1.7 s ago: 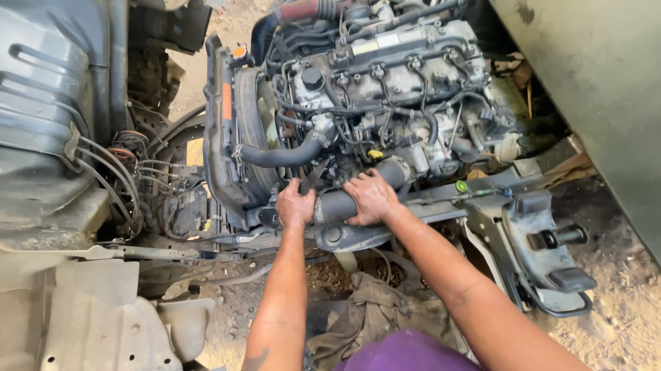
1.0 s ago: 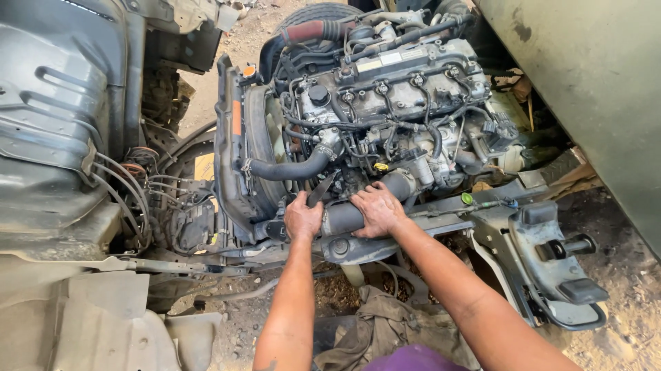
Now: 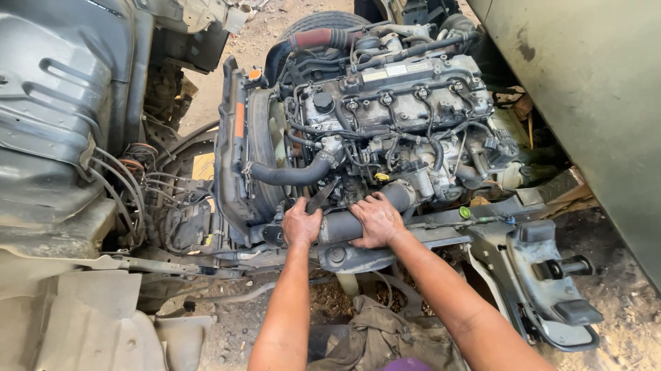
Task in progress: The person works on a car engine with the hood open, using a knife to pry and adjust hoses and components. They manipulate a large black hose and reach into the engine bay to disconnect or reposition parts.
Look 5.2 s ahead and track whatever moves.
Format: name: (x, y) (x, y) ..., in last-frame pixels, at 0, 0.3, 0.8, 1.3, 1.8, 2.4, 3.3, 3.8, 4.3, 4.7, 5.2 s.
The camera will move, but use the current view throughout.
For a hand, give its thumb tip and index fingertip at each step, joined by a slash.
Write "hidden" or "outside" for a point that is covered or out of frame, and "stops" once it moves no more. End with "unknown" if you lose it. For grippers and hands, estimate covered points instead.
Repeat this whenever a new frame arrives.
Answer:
right hand: (354, 244)/(355, 214) (353, 242)/(351, 208) (375, 193)/(377, 173) (343, 127)/(353, 105) (373, 109)/(386, 101) (462, 90)/(462, 84) (476, 85)/(460, 78) stops

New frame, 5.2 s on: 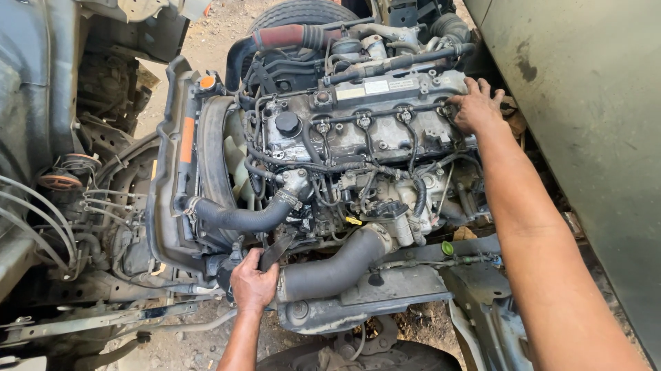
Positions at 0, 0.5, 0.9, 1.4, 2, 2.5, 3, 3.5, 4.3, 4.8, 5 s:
right hand: (465, 115)/(449, 102) (415, 127)/(414, 112) (417, 126)/(410, 108) (403, 130)/(398, 107) (347, 207)/(338, 192) (343, 230)/(341, 222) (343, 229)/(340, 222) (409, 286)/(416, 297) (375, 296)/(383, 301) (373, 291)/(383, 298) (373, 291)/(382, 298)

